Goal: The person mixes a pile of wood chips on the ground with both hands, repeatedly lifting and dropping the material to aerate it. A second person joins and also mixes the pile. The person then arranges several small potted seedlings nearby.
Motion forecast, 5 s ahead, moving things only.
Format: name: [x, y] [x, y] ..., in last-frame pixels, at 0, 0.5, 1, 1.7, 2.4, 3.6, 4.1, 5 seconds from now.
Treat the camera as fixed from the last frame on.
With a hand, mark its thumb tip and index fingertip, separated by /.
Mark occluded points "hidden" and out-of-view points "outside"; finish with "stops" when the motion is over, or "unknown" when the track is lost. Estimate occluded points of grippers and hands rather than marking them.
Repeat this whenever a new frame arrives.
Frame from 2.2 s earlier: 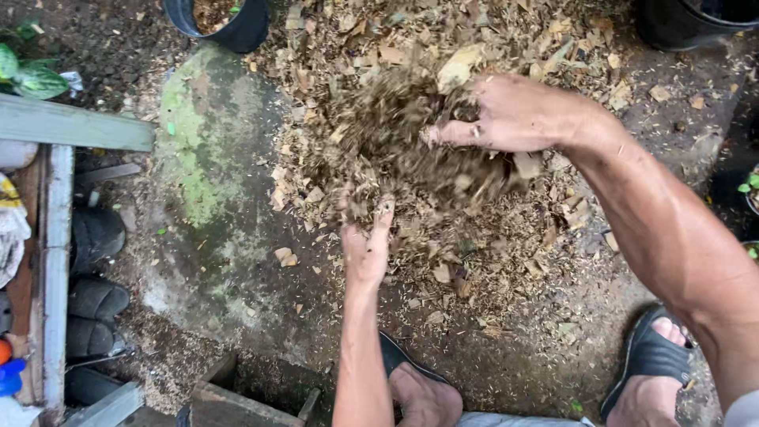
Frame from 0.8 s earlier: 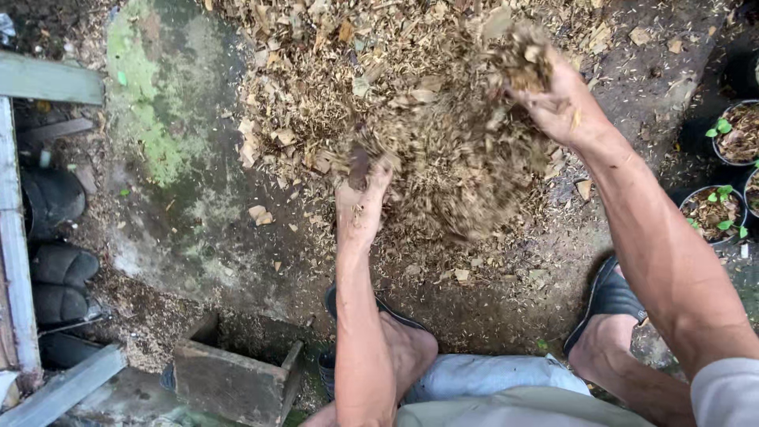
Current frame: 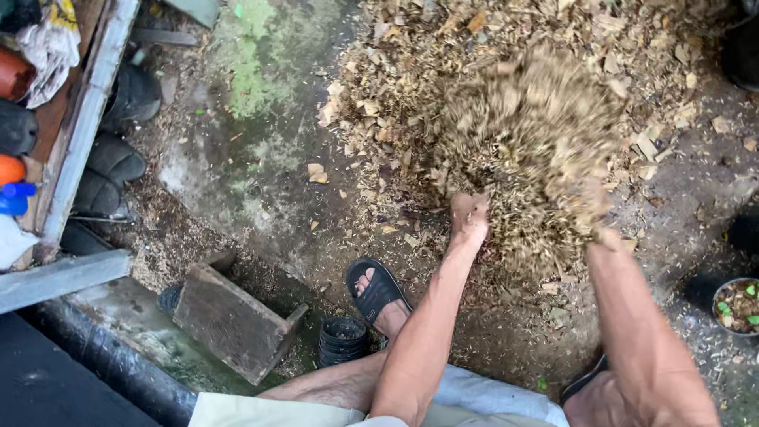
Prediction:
pile of wood chips and dry leaves: [516, 113] [483, 107] [498, 95] [491, 75] [466, 96] [521, 108] [539, 111] [540, 158]
left hand: [492, 181]/[468, 175] [344, 142]/[346, 144] [393, 87]/[367, 89] [434, 101]/[440, 104] [441, 166]/[421, 189] [508, 188]/[488, 213] [464, 150]/[467, 159] [514, 70]/[474, 36]
right hand: [578, 161]/[579, 162] [629, 114]/[626, 115] [586, 122]/[587, 130] [645, 24]/[646, 40] [454, 106]/[457, 74] [538, 207]/[536, 201] [626, 131]/[604, 116] [651, 76]/[647, 38]

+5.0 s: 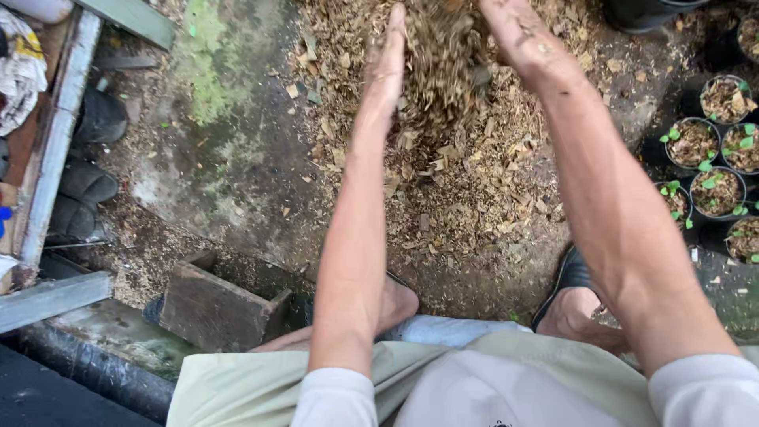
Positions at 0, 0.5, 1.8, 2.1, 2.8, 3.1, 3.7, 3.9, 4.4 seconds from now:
pile of wood chips and dry leaves: [439, 95] [435, 125] [431, 80] [416, 71] [436, 44] [420, 61] [426, 58] [428, 61] [418, 69]
left hand: [395, 19]/[369, 11] [334, 171]/[310, 177] [318, 162]/[296, 165] [396, 139]/[372, 153] [373, 133]/[361, 131] [341, 156]/[323, 155] [344, 157]/[321, 156] [347, 157]/[323, 156] [390, 126]/[379, 131]
right hand: [482, 0]/outside [453, 294]/[452, 296] [592, 84]/[596, 82] [471, 137]/[476, 131] [524, 146]/[528, 139] [534, 138]/[534, 151] [607, 34]/[608, 38] [620, 24]/[635, 23] [494, 86]/[504, 61]

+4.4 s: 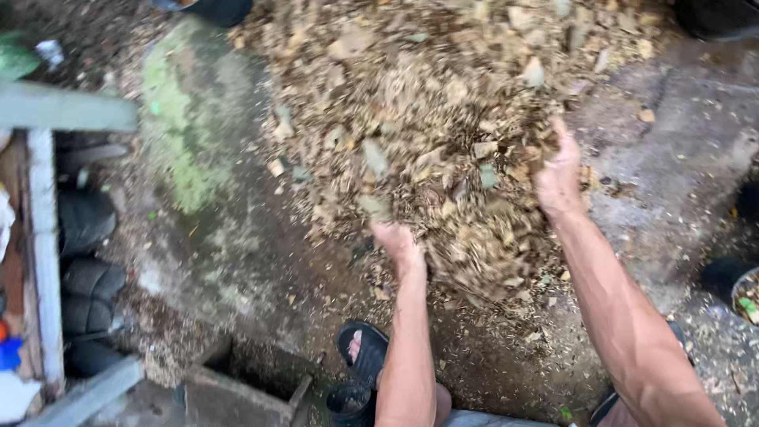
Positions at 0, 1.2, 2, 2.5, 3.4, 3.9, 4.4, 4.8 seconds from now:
pile of wood chips and dry leaves: [427, 130] [396, 192] [431, 157] [436, 172] [456, 219] [450, 197] [446, 152] [451, 123]
left hand: [397, 204]/[387, 203] [378, 224]/[395, 185] [434, 263]/[417, 250] [414, 255]/[409, 237] [433, 344]/[423, 346] [449, 273]/[451, 255] [519, 319]/[521, 303] [386, 263]/[357, 252]
right hand: [532, 150]/[546, 112] [435, 254]/[429, 239] [516, 249]/[520, 231] [559, 185]/[546, 160] [510, 379]/[510, 374] [506, 295]/[497, 287] [531, 245]/[522, 233] [578, 188]/[583, 184]

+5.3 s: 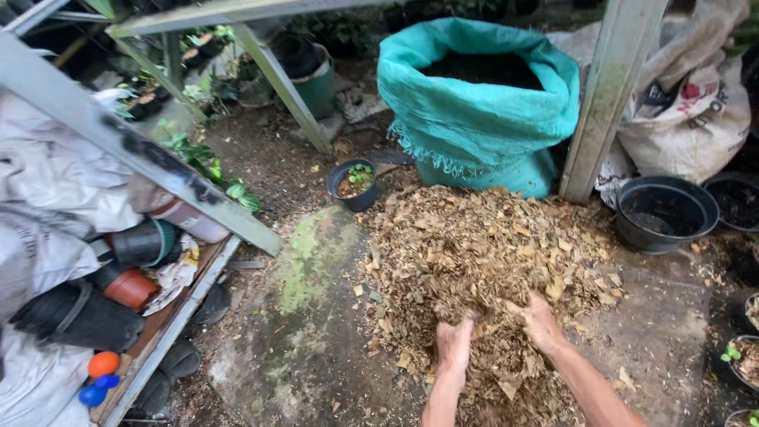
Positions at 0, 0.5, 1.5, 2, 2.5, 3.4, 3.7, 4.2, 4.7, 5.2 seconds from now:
pile of wood chips and dry leaves: [486, 285] [498, 377] [502, 387] [504, 364] [501, 351] [512, 375] [495, 357] [495, 357] [502, 345] [500, 343]
small dark clump of soil: hidden hidden hidden hidden hidden hidden outside [500, 423] [512, 407] [524, 389]
left hand: [470, 316]/[470, 337] [467, 334]/[464, 317] [467, 351]/[460, 324] [508, 348]/[513, 329] [485, 341]/[490, 325] [466, 401]/[470, 395] outside [495, 419]/outside [500, 385]/[498, 373] outside/[472, 421]
right hand: [507, 303]/[519, 305] [492, 330]/[492, 326] [506, 351]/[502, 355] [557, 318]/[530, 323] [506, 344]/[505, 321] outside outside [507, 425]/outside [530, 378]/[516, 374] [612, 402]/[602, 387]

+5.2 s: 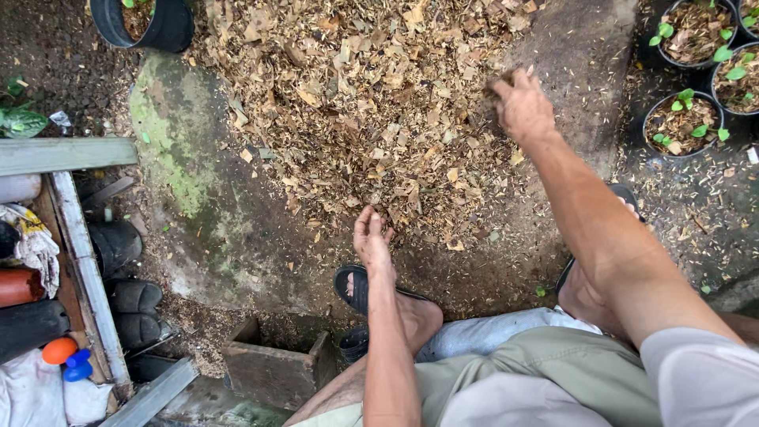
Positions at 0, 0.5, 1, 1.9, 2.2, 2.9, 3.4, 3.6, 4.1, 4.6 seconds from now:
small dark clump of soil: [403, 168] [409, 146] [387, 169] [383, 179] [397, 165] [397, 173] [392, 172] [378, 177] [402, 171] [387, 163]
left hand: [377, 216]/[372, 206] [410, 177]/[391, 153] [373, 180]/[368, 164] [375, 186]/[372, 177] [381, 179]/[378, 166] [366, 176]/[359, 164] [390, 177]/[379, 169] [366, 175]/[360, 166] [408, 181]/[398, 167] [371, 173]/[372, 160]
right hand: [502, 101]/[492, 87] [432, 143]/[414, 126] [397, 170]/[387, 160] [393, 187]/[377, 175] [405, 164]/[385, 155] [411, 130]/[384, 147] [400, 139]/[373, 150] [392, 176]/[377, 165] [399, 154]/[384, 153] [404, 150]/[391, 136]

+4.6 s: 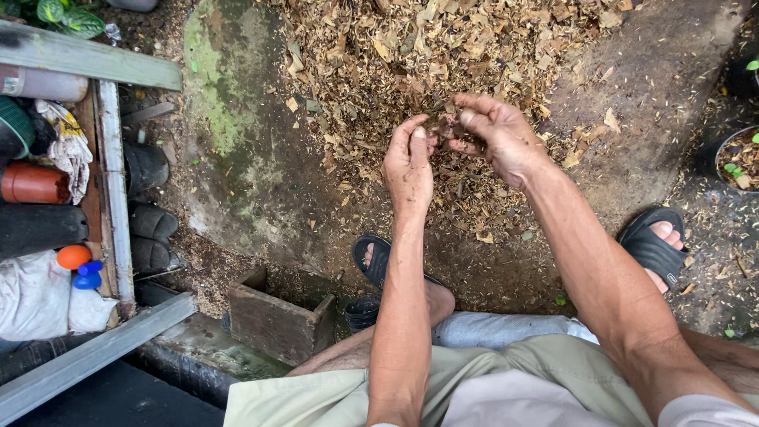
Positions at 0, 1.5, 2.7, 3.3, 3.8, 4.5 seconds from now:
pile of wood chips and dry leaves: [427, 77] [418, 60] [419, 61] [398, 57] [391, 58] [413, 62]
left hand: [424, 134]/[428, 121] [374, 87]/[367, 87] [348, 65]/[366, 81] [348, 82]/[346, 77] [318, 165]/[301, 163] [411, 125]/[415, 120]
right hand: [465, 116]/[454, 99] outside outside outside [450, 31]/[464, 33] [492, 83]/[477, 89]

